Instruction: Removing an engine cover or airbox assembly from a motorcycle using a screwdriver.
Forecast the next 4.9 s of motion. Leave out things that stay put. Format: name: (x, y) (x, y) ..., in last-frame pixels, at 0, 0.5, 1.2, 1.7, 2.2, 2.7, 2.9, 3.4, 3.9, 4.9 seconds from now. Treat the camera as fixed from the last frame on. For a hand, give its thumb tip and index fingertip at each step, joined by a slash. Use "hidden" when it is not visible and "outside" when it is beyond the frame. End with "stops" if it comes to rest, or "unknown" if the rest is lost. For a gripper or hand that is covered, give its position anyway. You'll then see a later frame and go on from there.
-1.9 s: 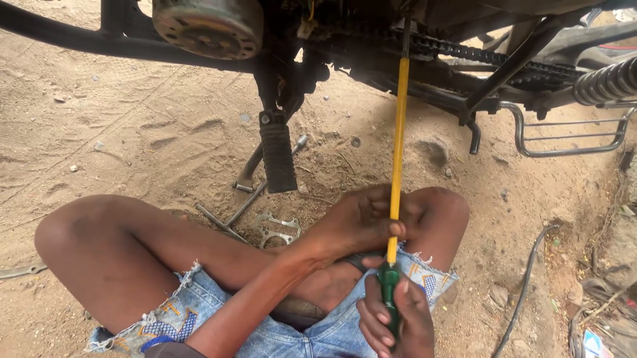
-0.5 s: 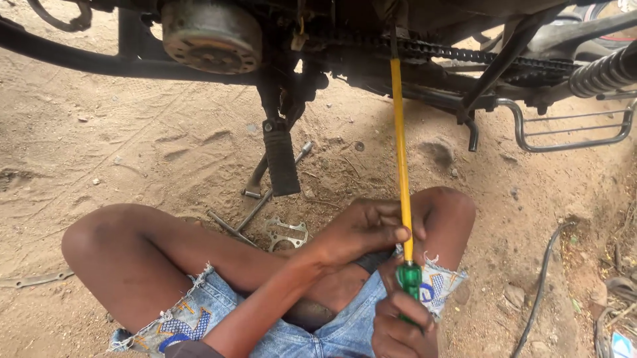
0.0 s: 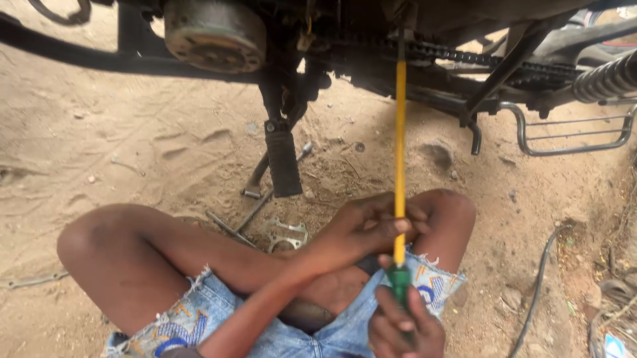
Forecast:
left hand: (412, 231)/(408, 223) (409, 238)/(405, 232) (405, 237)/(398, 227) (402, 233)/(394, 224) (405, 242)/(416, 240) (408, 233)/(427, 238) (407, 235)/(410, 237) (406, 227)/(427, 228) (409, 222)/(403, 225) (413, 227)/(424, 222)
right hand: (414, 294)/(384, 260) (399, 293)/(383, 262) (411, 294)/(385, 266) (387, 288)/(403, 259) (420, 292)/(400, 258) (411, 275)/(387, 271) (421, 290)/(405, 245) (422, 281)/(386, 263) (408, 299)/(390, 259) (413, 289)/(402, 255)

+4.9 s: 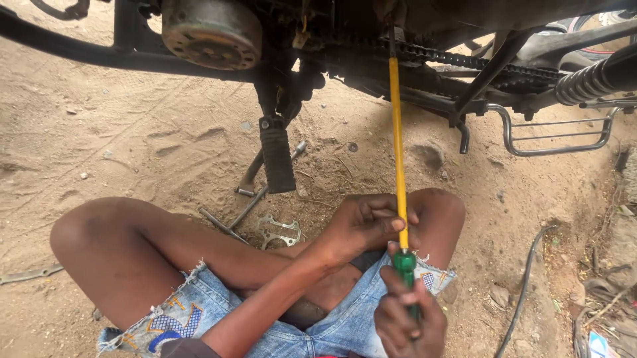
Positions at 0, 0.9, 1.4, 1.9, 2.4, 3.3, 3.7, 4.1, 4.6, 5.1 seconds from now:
long screwdriver with yellow shaft and green handle: (401, 179) (398, 178) (396, 178) (392, 183) (386, 162) (393, 161) (392, 161) (390, 161) (394, 162) (398, 160)
left hand: (404, 226)/(415, 221) (400, 223)/(410, 218) (398, 224)/(409, 214) (395, 236)/(409, 225) (390, 235)/(406, 223) (401, 239)/(411, 226) (400, 237)/(411, 224) (398, 236)/(411, 225) (410, 236)/(418, 212) (406, 229)/(419, 205)
right hand: (404, 286)/(394, 254) (396, 282)/(410, 240) (417, 279)/(390, 249) (387, 303)/(397, 254) (385, 299)/(396, 247) (417, 300)/(387, 265) (415, 296)/(386, 266) (408, 300)/(383, 258) (426, 304)/(382, 279) (428, 308)/(387, 280)

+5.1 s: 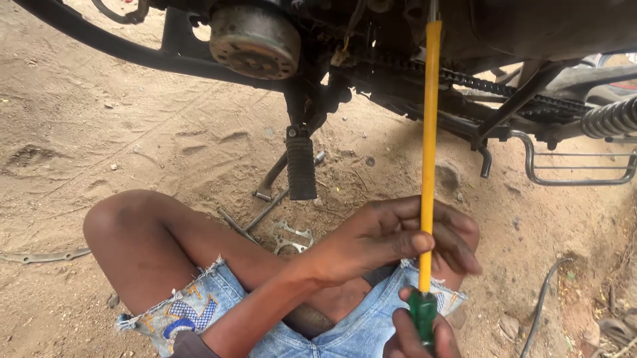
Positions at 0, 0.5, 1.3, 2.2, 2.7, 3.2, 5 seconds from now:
long screwdriver with yellow shaft and green handle: (428, 178) (416, 179) (403, 174) (430, 173) (428, 178) (418, 182) (416, 185)
left hand: (436, 247)/(450, 224) (428, 242)/(427, 223) (417, 214)/(426, 210) (449, 215)/(454, 173) (448, 206)/(444, 192) (440, 212)/(428, 198) (416, 207)/(411, 193)
right hand: (444, 330)/(404, 297) (420, 324)/(392, 282) (419, 285)/(369, 266) (445, 246)/(417, 233) (442, 267)/(411, 259) (424, 261)/(399, 253) unknown

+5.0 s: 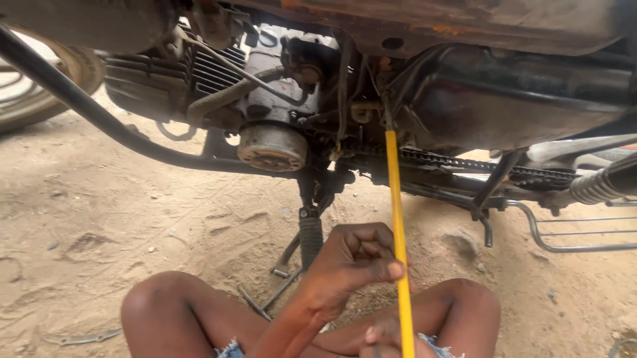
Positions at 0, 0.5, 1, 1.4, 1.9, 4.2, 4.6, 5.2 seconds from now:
long screwdriver with yellow shaft and green handle: (401, 254) (404, 261) (426, 240) (425, 243) (429, 236) (416, 245) (427, 239) (485, 286)
left hand: (402, 273)/(399, 261) (424, 275)/(434, 255) (430, 284)/(435, 274) (429, 285)/(448, 285) (439, 283)/(446, 285) (426, 292)/(437, 302) (427, 283)/(436, 293) (493, 335)/(498, 339)

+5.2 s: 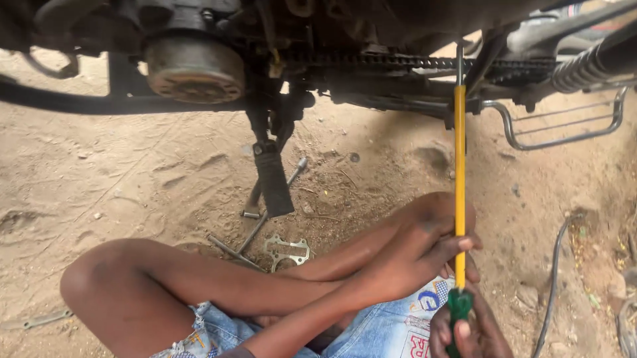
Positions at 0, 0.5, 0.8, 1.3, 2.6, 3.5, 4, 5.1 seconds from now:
long screwdriver with yellow shaft and green handle: (460, 199) (473, 195) (470, 191) (470, 189) (476, 192) (469, 194) (480, 200) (477, 196)
left hand: (469, 248)/(474, 250) (484, 245)/(488, 242) (482, 242)/(486, 239) (481, 241)/(487, 234) (486, 248)/(491, 212) (468, 231)/(487, 210) (488, 229)/(490, 211) (491, 235)/(479, 232)
right hand: (461, 327)/(462, 280) (476, 321)/(473, 281) (471, 315)/(469, 277) (471, 313)/(469, 274) (455, 315)/(474, 291) (442, 313)/(468, 285) (506, 313)/(497, 282) (472, 315)/(500, 284)

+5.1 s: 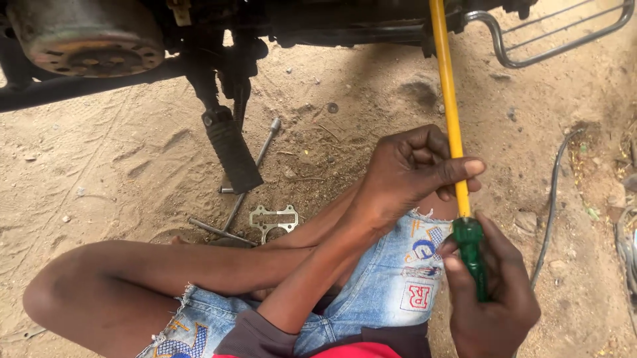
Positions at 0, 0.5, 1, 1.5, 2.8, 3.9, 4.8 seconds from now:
long screwdriver with yellow shaft and green handle: (453, 124) (456, 119) (432, 114) (442, 105) (456, 106) (455, 114) (448, 113)
left hand: (471, 168)/(459, 165) (468, 166)/(469, 157) (452, 170)/(458, 160) (453, 174)/(471, 160) (465, 183)/(486, 179) (466, 188)/(480, 192) (473, 193)/(480, 187)
right hand: (455, 256)/(485, 218) (465, 256)/(463, 217) (473, 238)/(436, 221) (484, 233)/(437, 220) (492, 225)/(465, 211) (455, 244)/(486, 229) (461, 252)/(480, 227)

